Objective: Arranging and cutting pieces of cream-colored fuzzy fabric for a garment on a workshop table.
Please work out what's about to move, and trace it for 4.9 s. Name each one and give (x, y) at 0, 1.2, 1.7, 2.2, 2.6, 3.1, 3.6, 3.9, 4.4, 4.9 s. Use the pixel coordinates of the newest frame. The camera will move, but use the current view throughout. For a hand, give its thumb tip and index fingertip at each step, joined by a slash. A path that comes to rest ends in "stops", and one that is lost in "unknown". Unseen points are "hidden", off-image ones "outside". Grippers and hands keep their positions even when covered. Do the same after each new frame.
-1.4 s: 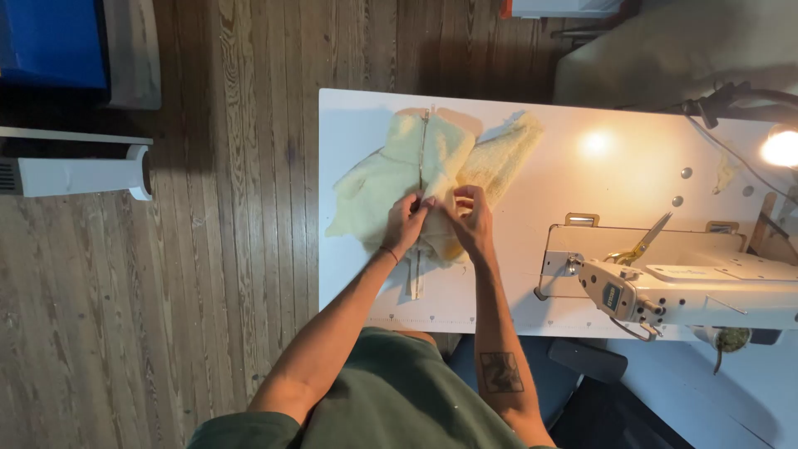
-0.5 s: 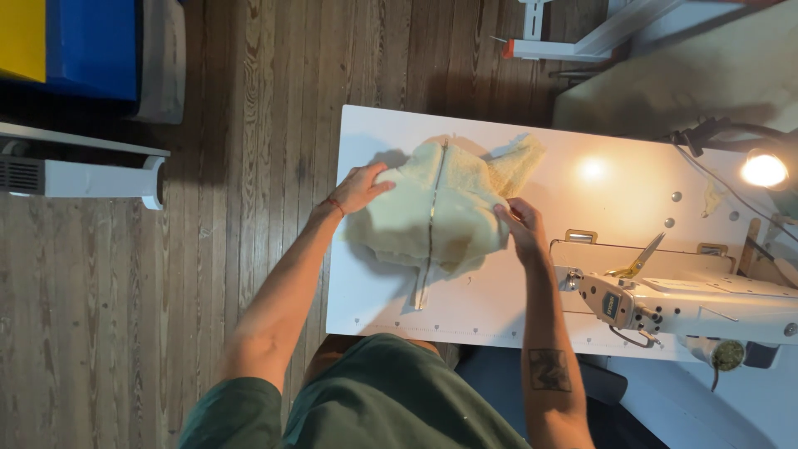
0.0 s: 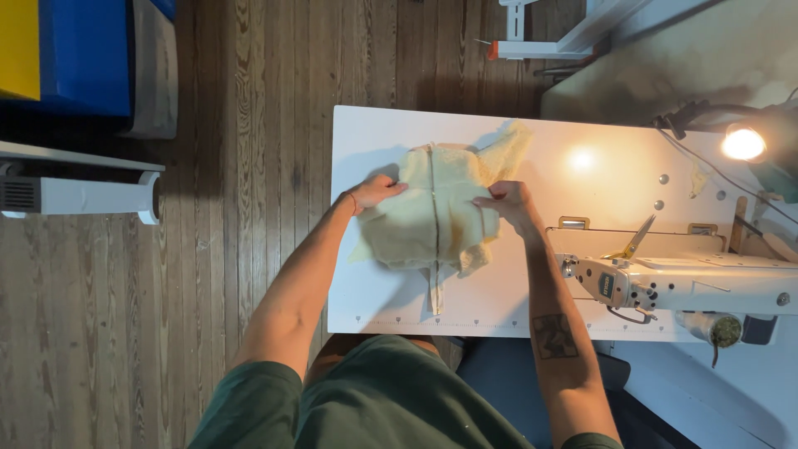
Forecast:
cream fuzzy garment with zipper: (435, 207) (494, 214) (452, 273) (425, 222) (428, 220) (424, 213) (425, 203) stops
left hand: (405, 187)/(400, 192) (360, 201)/(385, 190) (384, 251)/(375, 230) (380, 201)/(376, 184) (413, 184)/(404, 189) (406, 199)/(405, 187) (402, 204)/(419, 184) (396, 192)/(387, 168) (400, 194)/(390, 201) (399, 202)/(383, 198)
right hand: (476, 202)/(484, 200) (609, 223)/(605, 208) (537, 267)/(543, 253) (478, 211)/(479, 195) (447, 182)/(458, 170) (460, 197)/(461, 185) (454, 211)/(450, 177) (469, 204)/(463, 177) (452, 216)/(447, 206) (456, 207)/(452, 199)

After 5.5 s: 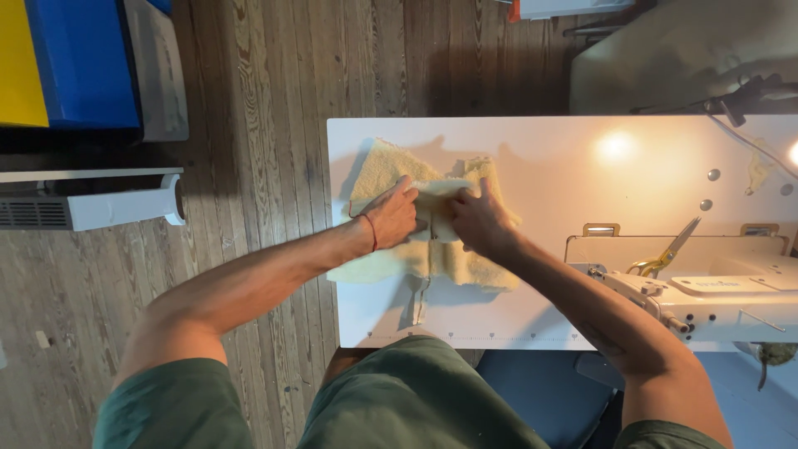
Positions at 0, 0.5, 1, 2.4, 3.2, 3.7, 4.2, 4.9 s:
left hand: (403, 226)/(391, 221) (411, 180)/(396, 142) (402, 186)/(406, 182) (416, 249)/(406, 204) (392, 288)/(397, 278) (420, 248)/(425, 222) (399, 273)/(417, 221) (390, 279)/(415, 274)
right hand: (466, 251)/(470, 227) (464, 173)/(496, 144) (456, 191)/(473, 184) (450, 247)/(469, 202) (497, 278)/(494, 271) (464, 236)/(460, 219) (439, 268)/(451, 211) (443, 274)/(449, 218)

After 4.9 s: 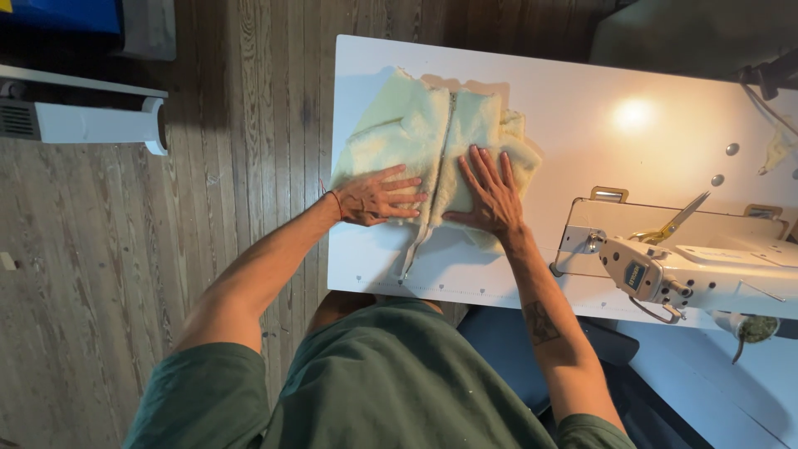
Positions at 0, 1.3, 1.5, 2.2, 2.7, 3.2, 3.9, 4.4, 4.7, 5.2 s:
cream fuzzy garment with zipper: (441, 160) (444, 153) (446, 159) (446, 157) (446, 156) (444, 158) (412, 171) stops
left hand: (389, 219)/(416, 215) (442, 173)/(449, 135) (444, 136)/(433, 87) (433, 84)/(422, 78) (404, 123)/(394, 114) (420, 183)/(408, 140) (312, 189)/(272, 154) outside/(266, 438) (217, 400)/(232, 378) (227, 325)/(222, 303)
right hand: (446, 219)/(462, 157) (449, 176)/(473, 135) (461, 156)/(489, 119) (489, 98)/(504, 81) (520, 130)/(528, 122) (456, 180)/(488, 142) (517, 216)/(557, 199) (303, 429)/(290, 407) (321, 327)/(321, 317) (274, 292)/(276, 280)

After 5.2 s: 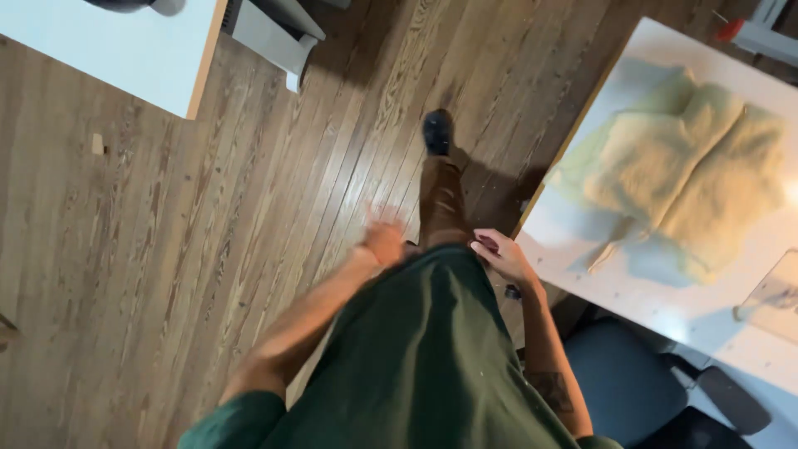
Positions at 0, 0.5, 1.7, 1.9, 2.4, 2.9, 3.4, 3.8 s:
left hand: (421, 265)/(413, 242) (351, 188)/(366, 187) outside outside outside outside outside outside
right hand: (477, 247)/(472, 236) (579, 153)/(568, 156) outside outside outside outside outside outside

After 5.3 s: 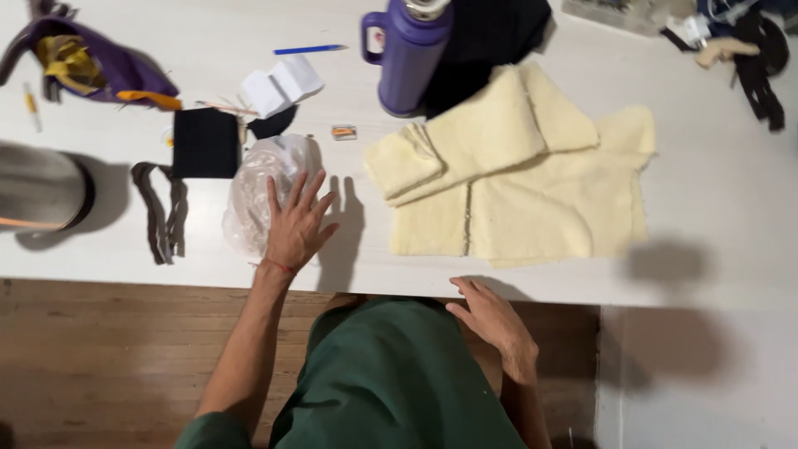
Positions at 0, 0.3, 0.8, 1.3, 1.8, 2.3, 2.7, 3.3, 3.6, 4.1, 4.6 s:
large cream fabric rectangle: (557, 210) (557, 210) (563, 213) (585, 234) (611, 213) (619, 197) (709, 227) (645, 232) (629, 235) (651, 233) (655, 240)
left hand: (335, 231)/(332, 199) (387, 234)/(389, 214) (491, 263)/(504, 248) (527, 298)/(528, 272) (548, 172)/(551, 170) (554, 145)/(558, 135) (747, 295)/(744, 282) (751, 336)/(771, 336) (696, 325)/(718, 308) (544, 315)/(562, 307) (563, 295)/(578, 283)
right hand: (450, 305)/(454, 281) (449, 306)/(455, 281) (593, 266)/(593, 227) (647, 274)/(638, 258) (714, 168)/(711, 157) (729, 110)/(731, 98) outside outside/(784, 184) (750, 217)/(727, 195) (746, 303)/(752, 285) (721, 315)/(719, 303)

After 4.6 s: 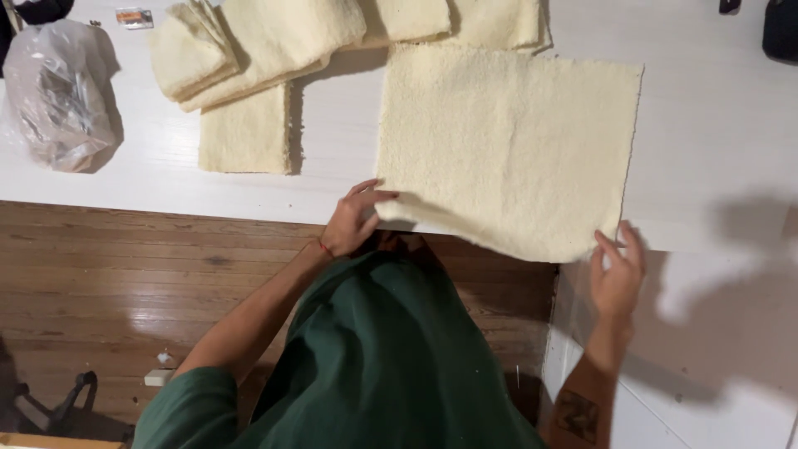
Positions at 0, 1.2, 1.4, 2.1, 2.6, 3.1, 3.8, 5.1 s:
large cream fabric rectangle: (509, 152) (510, 122) (510, 116) (508, 127) (517, 127) (483, 149) stops
folded cream fabric piece: (246, 132) (246, 132) (246, 132) (246, 132) (246, 132) (246, 132) (251, 125) (219, 126)
bundle of cream fabric pieces: (289, 35) (289, 35) (289, 35) (289, 35) (289, 35) (289, 35) (275, 13) outside
left hand: (387, 216)/(399, 202) (393, 104)/(391, 112) (398, 109)/(386, 119) (376, 97)/(365, 109) (402, 139)/(383, 146) (342, 151)/(332, 145) (241, 132)/(238, 127) (230, 172)/(221, 149)
right hand: (598, 248)/(597, 233) (651, 139)/(647, 136) (607, 150)/(612, 140) (649, 133)/(653, 133) (660, 151)/(658, 149) (588, 167)/(608, 180) (330, 77)/(334, 55) outside

